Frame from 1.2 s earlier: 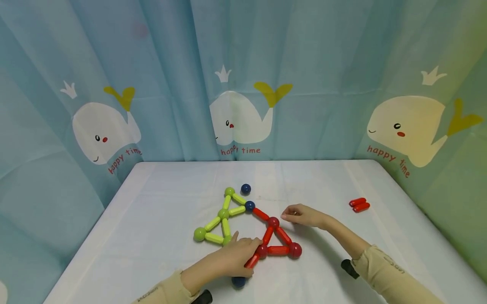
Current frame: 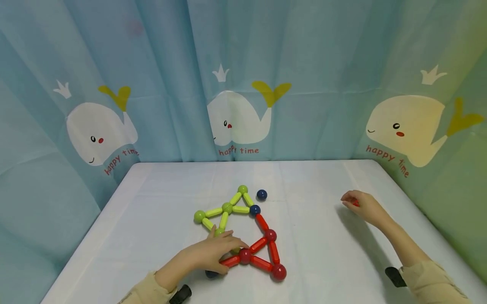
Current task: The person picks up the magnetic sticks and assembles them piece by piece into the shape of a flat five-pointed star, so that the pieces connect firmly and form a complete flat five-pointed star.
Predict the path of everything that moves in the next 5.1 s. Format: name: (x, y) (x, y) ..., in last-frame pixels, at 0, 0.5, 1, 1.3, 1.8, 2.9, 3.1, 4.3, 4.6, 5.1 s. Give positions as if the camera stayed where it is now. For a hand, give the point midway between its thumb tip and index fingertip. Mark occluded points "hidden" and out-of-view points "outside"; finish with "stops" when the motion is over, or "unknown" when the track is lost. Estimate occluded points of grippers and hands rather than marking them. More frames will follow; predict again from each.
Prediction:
red and green magnetic star assembly: (241, 233) (235, 232) (226, 231) stops
red magnetic stick: hidden (360, 208) (359, 210) (353, 209) (325, 209) (264, 211) (260, 213) stops
left hand: (248, 261) (234, 258) (228, 255) (240, 246) (261, 242) (260, 246) stops
right hand: (352, 202) (369, 211) (366, 212) (360, 211) (334, 210) (273, 213) (269, 215) (267, 217) stops

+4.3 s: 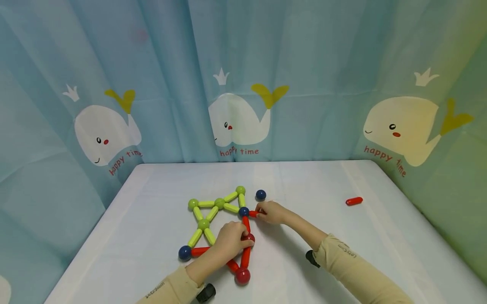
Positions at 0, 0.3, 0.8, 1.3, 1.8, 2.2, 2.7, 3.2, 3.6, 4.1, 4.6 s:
red magnetic stick: (354, 201) (354, 201) (354, 201) (354, 201) (354, 201) (352, 201) (351, 200) (353, 201) (353, 202) (352, 205) (329, 203)
right hand: (266, 215) (267, 215) (266, 217) (278, 207) (330, 192) (347, 196) (352, 199) (357, 203) (362, 205) (362, 207) (340, 207)

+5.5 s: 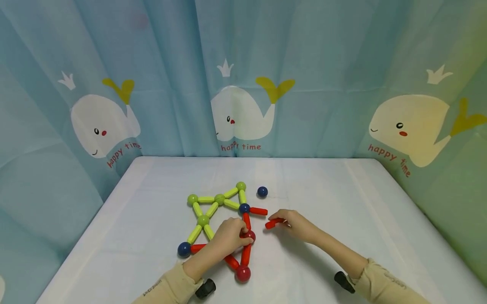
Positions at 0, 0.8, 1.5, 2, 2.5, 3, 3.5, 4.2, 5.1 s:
red magnetic stick: (274, 223) (263, 230) stops
blue magnetic ball: (263, 192) (263, 192) (263, 192) (263, 192) (263, 192) (263, 192) (263, 193) (266, 194) (275, 210)
right hand: (283, 224) (270, 232) (272, 230) (277, 204) (271, 189) (265, 194) (268, 196) (273, 197) (279, 209)

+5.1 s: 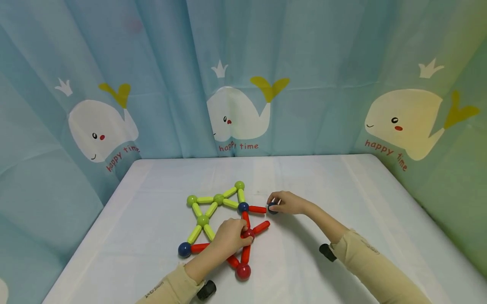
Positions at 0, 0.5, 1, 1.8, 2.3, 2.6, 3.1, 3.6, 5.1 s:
red and green magnetic star assembly: (226, 225) (227, 224) (229, 223) (253, 209) (254, 204) (254, 204) (258, 206) stops
red magnetic stick: (258, 209) (258, 209) (258, 210) (278, 195) (276, 189) (275, 188) (277, 189) stops
red magnetic stick: (262, 227) (262, 227) (263, 224) (285, 206) (283, 200) (281, 201) (285, 204) (288, 201) (288, 200)
blue magnetic ball: (273, 208) (272, 214) (272, 213) (291, 195) (290, 190) hidden hidden hidden (294, 190)
left hand: (258, 239) (258, 240) (261, 238) (246, 224) (242, 201) (237, 191) (240, 191) (251, 199) (231, 204)
right hand: (277, 207) (277, 213) (279, 216) (297, 197) (294, 187) (287, 190) stops

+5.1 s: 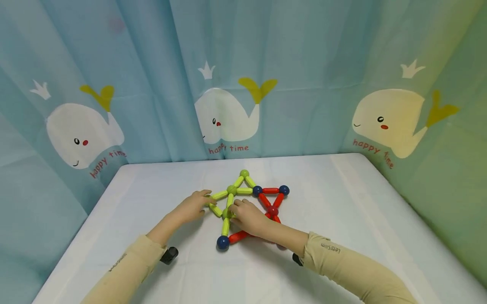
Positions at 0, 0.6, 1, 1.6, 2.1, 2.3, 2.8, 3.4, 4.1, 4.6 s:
left hand: (221, 208) (227, 208) (232, 202) (245, 209) (246, 209) (245, 205) (243, 206) (229, 190) (226, 195) (231, 209)

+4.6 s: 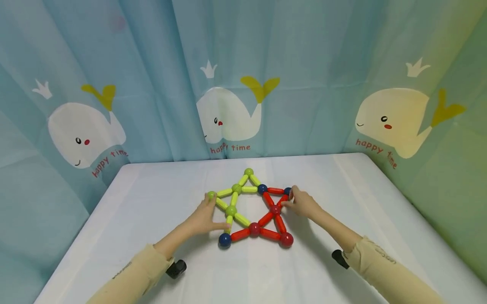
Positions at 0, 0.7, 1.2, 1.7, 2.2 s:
left hand: (233, 209) (241, 223) stops
right hand: (294, 203) (288, 217) stops

